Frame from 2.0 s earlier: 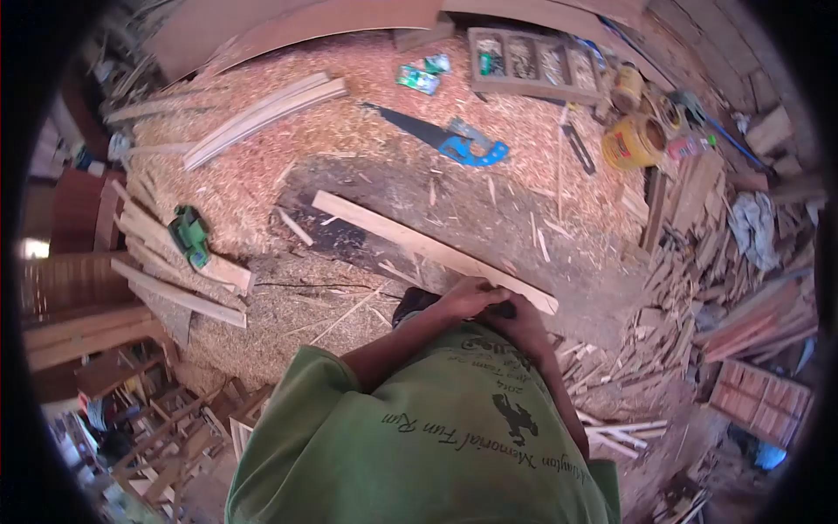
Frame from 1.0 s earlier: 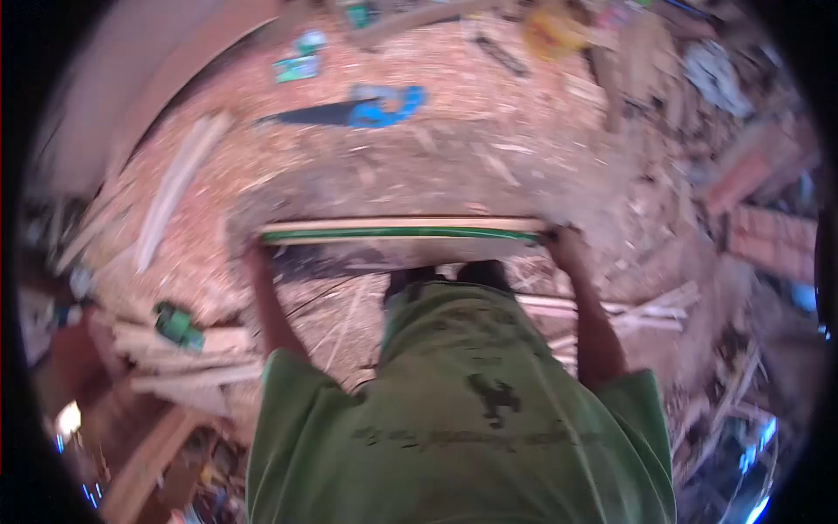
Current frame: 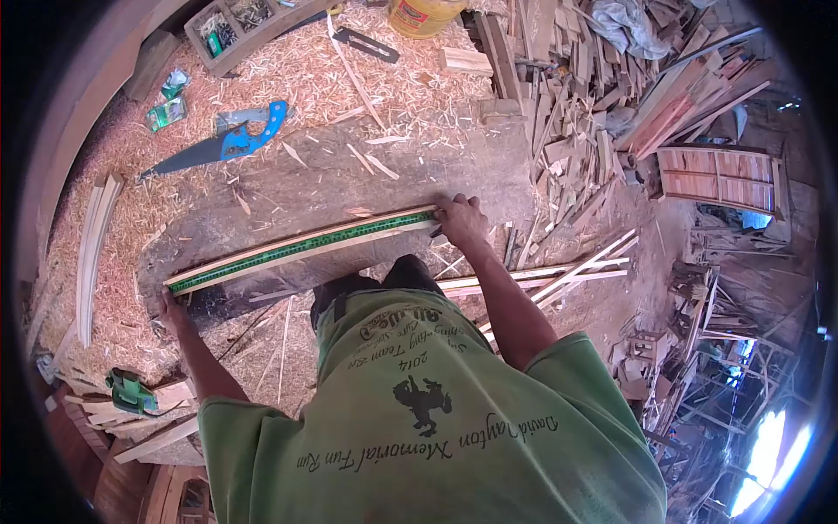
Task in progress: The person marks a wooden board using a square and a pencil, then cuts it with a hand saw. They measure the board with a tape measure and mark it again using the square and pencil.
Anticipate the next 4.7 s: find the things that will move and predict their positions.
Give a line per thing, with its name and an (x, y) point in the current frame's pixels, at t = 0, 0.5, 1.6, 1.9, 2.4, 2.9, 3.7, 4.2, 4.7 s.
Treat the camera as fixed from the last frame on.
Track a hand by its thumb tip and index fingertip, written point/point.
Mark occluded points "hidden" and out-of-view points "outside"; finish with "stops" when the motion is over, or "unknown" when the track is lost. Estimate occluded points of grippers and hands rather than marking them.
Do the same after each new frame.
black tape measure with green blade: (443, 217) (444, 219) (464, 227) (462, 227) (469, 228) (467, 223) stops
yellow pencil: hidden hidden hidden hidden (491, 213) (476, 252) hidden hidden hidden
left hand: (162, 287)/(165, 283) (323, 251)/(280, 249) (440, 252)/(444, 212) (431, 248)/(440, 212) (428, 247)/(437, 212) (423, 249)/(434, 212) stops
right hand: (439, 215)/(440, 207) (445, 216)/(439, 205) (655, 305)/(665, 286) (663, 354)/(674, 352) (489, 209)/(486, 201) (471, 245)/(465, 229) (443, 252)/(446, 228) stops

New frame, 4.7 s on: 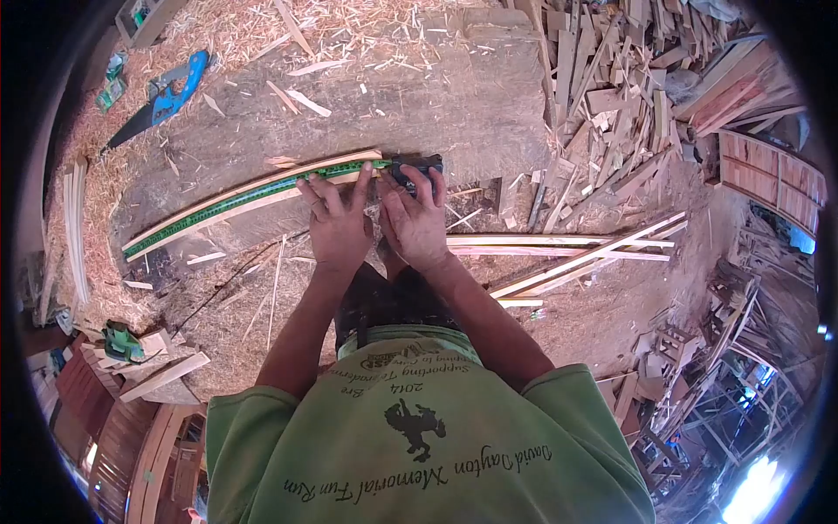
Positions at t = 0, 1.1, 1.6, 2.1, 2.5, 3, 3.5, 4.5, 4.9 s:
black tape measure with green blade: (416, 172) (409, 176) (385, 238) (361, 127) (437, 88) (448, 97) stops
yellow pencil: hidden (416, 151) (401, 245) (432, 219) (456, 200) (483, 178) (454, 184) (404, 194) (403, 194)
metal try square: (168, 80) (168, 80) (168, 80) (168, 80) (168, 80) (121, 56) (358, 153) (362, 144) (361, 143)
left hand: (359, 213)/(370, 164) (359, 214)/(369, 163) (205, 250)/(203, 230) (273, 99)/(278, 79) (164, 91)/(145, 97) (122, 77)/(115, 81) (353, 215)/(366, 193) (351, 199)/(363, 160) (351, 199)/(362, 160)
right hand: (384, 209)/(381, 182) (395, 194)/(405, 152) (385, 274)/(377, 230) (343, 146)/(348, 100) (412, 93)/(437, 54) (452, 198)/(475, 170) (424, 242)/(412, 236) (377, 187)/(373, 180) (376, 186)/(373, 181)

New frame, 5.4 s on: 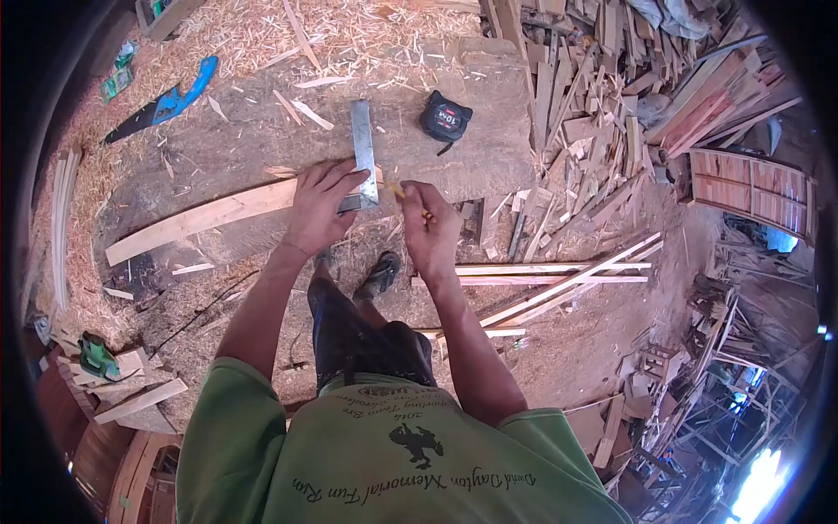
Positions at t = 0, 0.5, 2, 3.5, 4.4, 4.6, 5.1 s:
long pale wooden board: (240, 206) (240, 206) (204, 193) (199, 171) (210, 166) (211, 178) (234, 197)
yellow pencil: (410, 200) (396, 216) hidden hidden hidden (392, 112) (414, 158)
metal try square: (364, 155) (364, 153) (238, 188) (240, 159) (247, 153) (254, 177) (256, 207)
left hand: (350, 211)/(366, 172) (350, 211)/(364, 173) (206, 187)/(214, 178) (212, 149)/(215, 144) (219, 139)/(222, 125) (230, 165)/(227, 147) (229, 214)/(225, 191)
right hand: (412, 188)/(407, 185) (387, 215)/(384, 194) (370, 147)/(375, 141) (362, 131)/(363, 116) (372, 126)/(377, 109) (366, 147)/(372, 120) (374, 178)/(387, 161)

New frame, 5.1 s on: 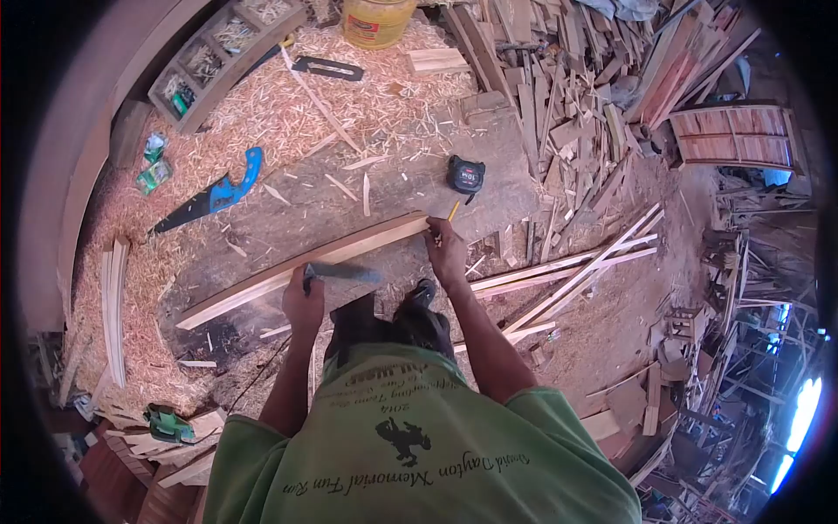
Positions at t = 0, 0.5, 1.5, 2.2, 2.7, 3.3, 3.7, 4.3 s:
long pale wooden board: (304, 265) (325, 254) (340, 239) (343, 236) (344, 236) (345, 236) (344, 242) (365, 217)
yellow pencil: (452, 214) (450, 217) (449, 217) (450, 217) (450, 217) (430, 219) (456, 238) (429, 183)
metal try square: (339, 272) (411, 225) (423, 229) (423, 229) (423, 228) (424, 229) (428, 236) (410, 219)
left hand: (315, 281)/(306, 263) (397, 219)/(388, 206) (413, 221)/(409, 202) (412, 225)/(410, 206) (412, 224)/(409, 205) (411, 220)/(410, 202) (412, 215)/(411, 198) (399, 189)/(407, 174)
right hand: (425, 234)/(432, 219) (429, 231)/(431, 217) (428, 234)/(429, 220) (428, 235)/(428, 220) (428, 235)/(429, 220) (438, 244)/(438, 221) (467, 265)/(460, 244) (423, 208)/(422, 186)

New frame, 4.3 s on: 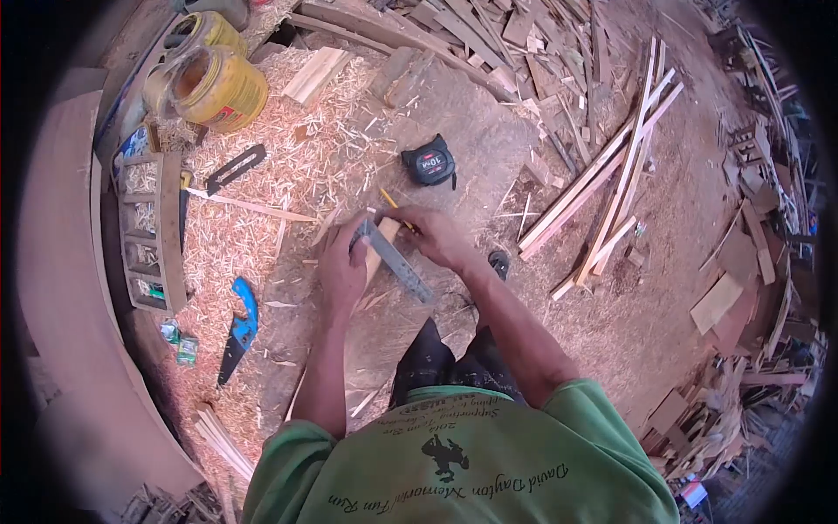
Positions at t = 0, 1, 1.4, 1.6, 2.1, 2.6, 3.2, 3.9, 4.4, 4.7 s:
long pale wooden board: (351, 288) (342, 304) (342, 304) (342, 305) (344, 299) (340, 308) stops
yellow pencil: (393, 204) (390, 204) (389, 202) (388, 201) (390, 204) (386, 246) (386, 237) (400, 232) stops
metal try square: (395, 259) (383, 269) (383, 268) (384, 269) (385, 268) (380, 263) (386, 269) (375, 255) (376, 257) (381, 268)
right hand: (405, 233)/(388, 213) (395, 235)/(384, 209) (392, 235)/(383, 207) (393, 236)/(384, 208) (396, 236)/(386, 209) (395, 272)/(393, 247) (399, 261)/(393, 239) (383, 252)/(384, 247) (385, 253)/(384, 247) (406, 274)/(404, 243)

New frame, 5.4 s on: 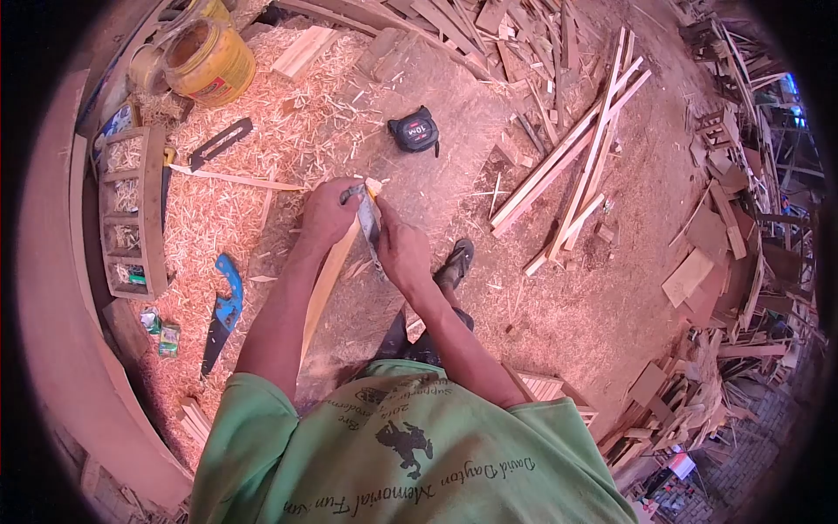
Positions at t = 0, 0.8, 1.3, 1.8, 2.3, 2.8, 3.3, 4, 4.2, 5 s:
long pale wooden board: (326, 275) (327, 276) (326, 279) (328, 275) (314, 319) (351, 322) (322, 343) stops
yellow pencil: (373, 196) (375, 196) (379, 194) (374, 181) (370, 169) (378, 181) (381, 200) (351, 226) stops
metal try square: (371, 229) (372, 233) (372, 233) (373, 233) (374, 287) (414, 288) (386, 313) (332, 300) (333, 281) (328, 277)
left hand: (357, 198)/(358, 181) (356, 198)/(357, 181) (359, 197)/(358, 180) (359, 199)/(357, 183) (353, 280)/(337, 266) (391, 289)/(377, 284) (365, 315)/(351, 317) (382, 296)/(362, 287) (383, 284)/(367, 272) (379, 285)/(366, 268)
right hand: (384, 227)/(382, 197) (390, 226)/(383, 197) (389, 222)/(384, 193) (411, 246)/(396, 235) (391, 197)/(369, 178) (415, 212)/(395, 198) (408, 228)/(387, 218) (378, 256)/(356, 246) stops

